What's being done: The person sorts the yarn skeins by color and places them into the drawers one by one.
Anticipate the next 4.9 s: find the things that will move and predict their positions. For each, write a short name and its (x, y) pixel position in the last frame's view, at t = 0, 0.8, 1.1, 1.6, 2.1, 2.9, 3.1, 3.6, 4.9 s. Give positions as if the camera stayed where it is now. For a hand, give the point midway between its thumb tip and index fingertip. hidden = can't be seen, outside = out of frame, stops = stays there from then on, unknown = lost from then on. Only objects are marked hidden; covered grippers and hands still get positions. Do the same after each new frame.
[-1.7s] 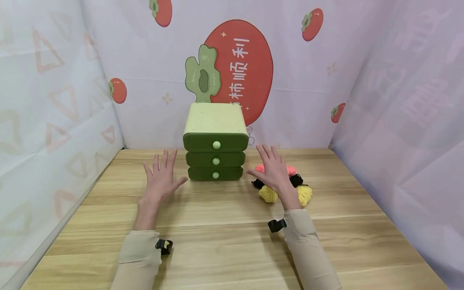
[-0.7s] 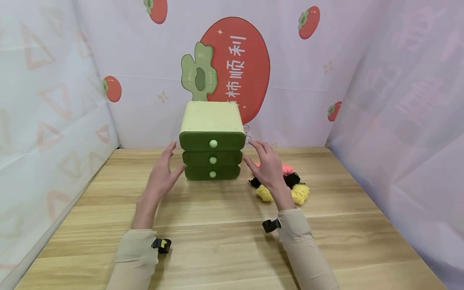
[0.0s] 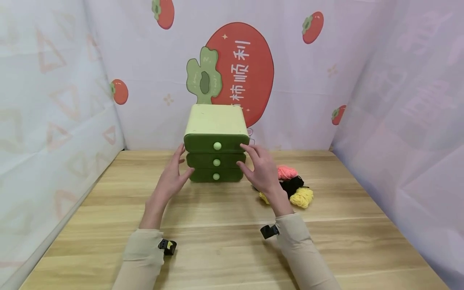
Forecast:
top green drawer with round knob: (217, 144) (217, 144) (217, 144) (217, 144) (216, 144) (217, 146) (217, 146) (218, 148) (219, 155)
right hand: (239, 154) (225, 152) (219, 148) (218, 145) (215, 148) (216, 150) (216, 151) (218, 152) (220, 160)

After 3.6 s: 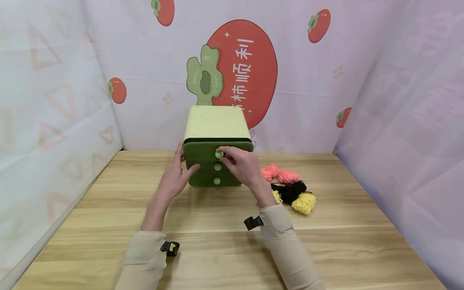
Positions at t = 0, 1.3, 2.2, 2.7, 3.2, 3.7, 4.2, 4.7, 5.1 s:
right hand: (218, 156) (220, 164) (219, 165) (218, 165) (219, 165) (246, 149) (260, 142) (261, 148) (261, 153)

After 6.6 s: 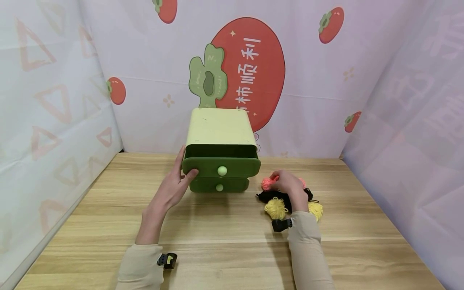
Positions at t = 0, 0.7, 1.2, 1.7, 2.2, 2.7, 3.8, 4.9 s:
coral pink yarn skein: (271, 182) (271, 179) (273, 167) (274, 156) (272, 147) (261, 144) (229, 147) (230, 155)
right hand: (270, 185) (271, 180) (273, 168) (272, 157) (271, 150) (259, 148) (228, 155) (220, 159)

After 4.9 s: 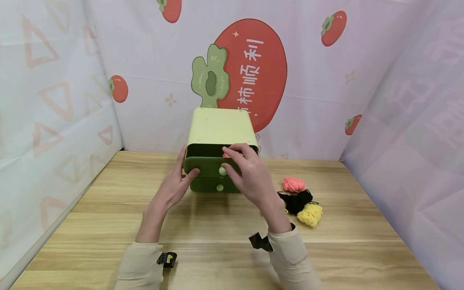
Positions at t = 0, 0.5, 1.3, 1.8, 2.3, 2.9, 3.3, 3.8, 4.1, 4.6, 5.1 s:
right hand: (222, 159) (241, 153) (267, 148) (271, 150) (280, 154) (283, 162) (286, 169) (289, 175) (291, 181) (294, 185) (293, 177)

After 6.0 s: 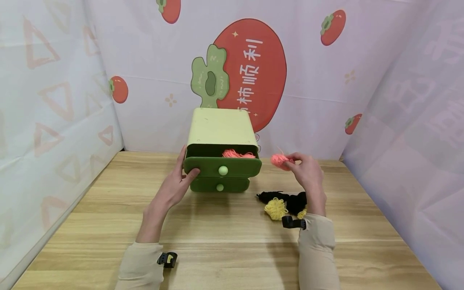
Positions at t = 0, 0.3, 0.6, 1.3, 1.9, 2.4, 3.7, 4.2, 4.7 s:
coral pink yarn skein: (283, 162) (280, 158) (278, 154) (263, 146) (242, 150) (232, 151) stops
right hand: (286, 160) (283, 157) (282, 154) (267, 148) (246, 151) (236, 158) (235, 162) (229, 166) (221, 175)

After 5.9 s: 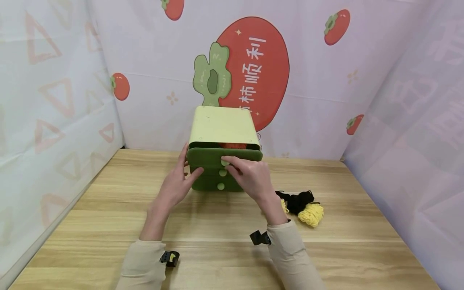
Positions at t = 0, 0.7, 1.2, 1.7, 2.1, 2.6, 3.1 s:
right hand: (223, 164) (224, 158) (224, 157) (220, 171) (221, 175) stops

